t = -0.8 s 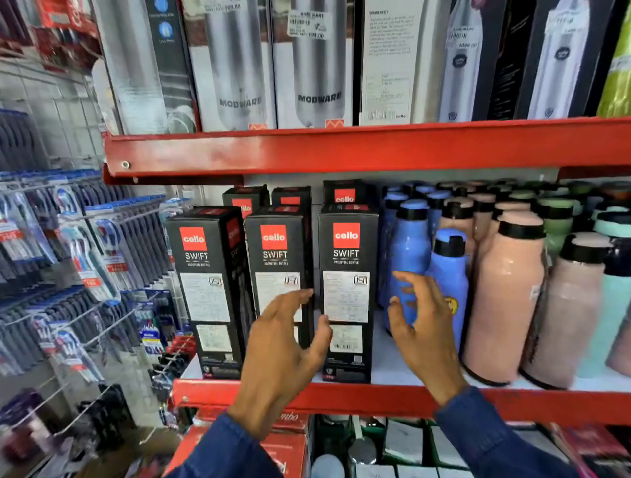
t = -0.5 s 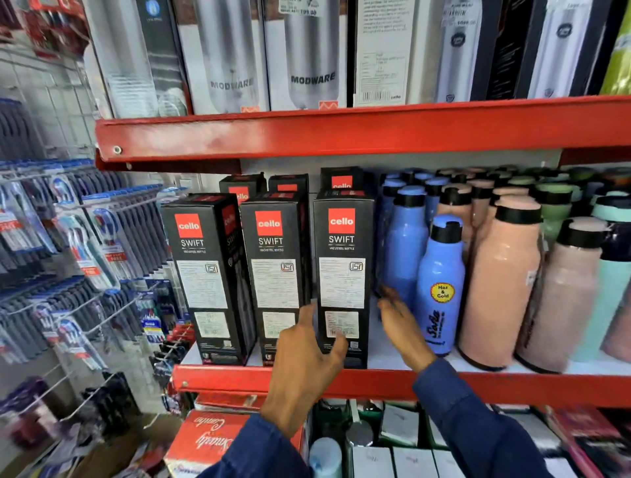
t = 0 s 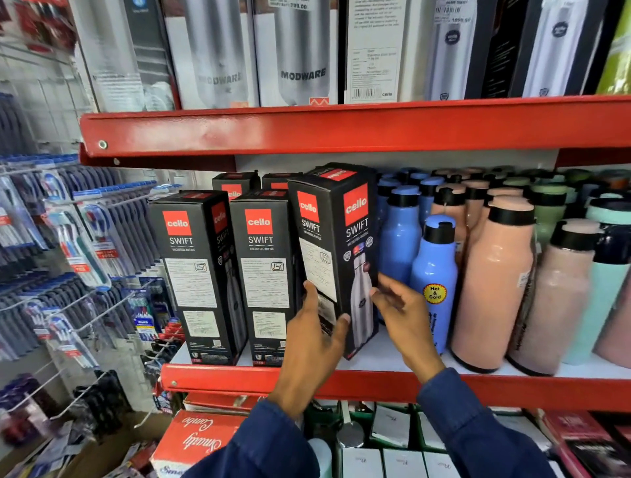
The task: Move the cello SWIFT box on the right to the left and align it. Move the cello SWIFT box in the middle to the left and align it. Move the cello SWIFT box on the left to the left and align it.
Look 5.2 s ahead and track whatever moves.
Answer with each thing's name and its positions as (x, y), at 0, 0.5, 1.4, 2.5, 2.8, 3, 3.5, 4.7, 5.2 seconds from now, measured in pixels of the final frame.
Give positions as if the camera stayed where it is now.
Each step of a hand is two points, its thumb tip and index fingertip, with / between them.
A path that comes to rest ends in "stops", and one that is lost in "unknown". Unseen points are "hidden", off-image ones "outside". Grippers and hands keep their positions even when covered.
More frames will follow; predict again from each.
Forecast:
black cello SWIFT bottle box: (335, 261) (347, 279) stops
black cello SWIFT bottle box: (265, 278) (265, 278) (266, 278) (273, 267) (275, 277) stops
black cello SWIFT bottle box: (199, 277) (199, 277) (199, 277) (199, 277) (199, 277) (199, 277) (200, 276) (213, 274) (203, 276)
left hand: (346, 313)/(313, 274) (322, 314)/(317, 283) (265, 328)/(244, 301) (256, 313)/(249, 275) (258, 320)/(251, 284) (248, 333)/(240, 302) (193, 313)/(188, 292) (196, 338)/(196, 319) (191, 350)/(192, 342)
right hand: (372, 293)/(376, 274) (366, 319)/(373, 302) (296, 324)/(298, 295) (292, 322)/(298, 290) (292, 331)/(301, 296) (303, 335)/(303, 299) (225, 326)/(227, 294) (224, 345)/(234, 318) (224, 359)/(227, 332)

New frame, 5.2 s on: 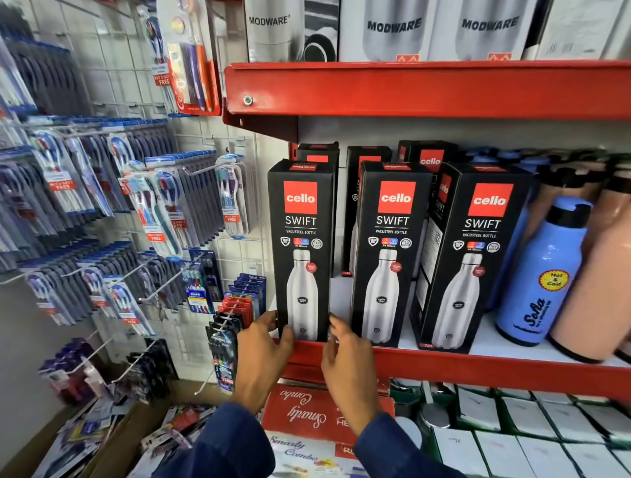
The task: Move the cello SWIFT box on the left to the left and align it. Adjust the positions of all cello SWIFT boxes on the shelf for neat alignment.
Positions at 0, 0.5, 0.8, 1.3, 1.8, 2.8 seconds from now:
left hand: (288, 325)/(285, 318) (280, 324)/(275, 308) (357, 342)/(348, 314) (368, 340)/(351, 316) (358, 340)/(343, 313) (450, 347)/(421, 316)
right hand: (330, 336)/(327, 309) (359, 343)/(356, 324) (400, 348)/(407, 329) (399, 345)/(401, 323) (409, 353)/(407, 335) (486, 359)/(477, 320)

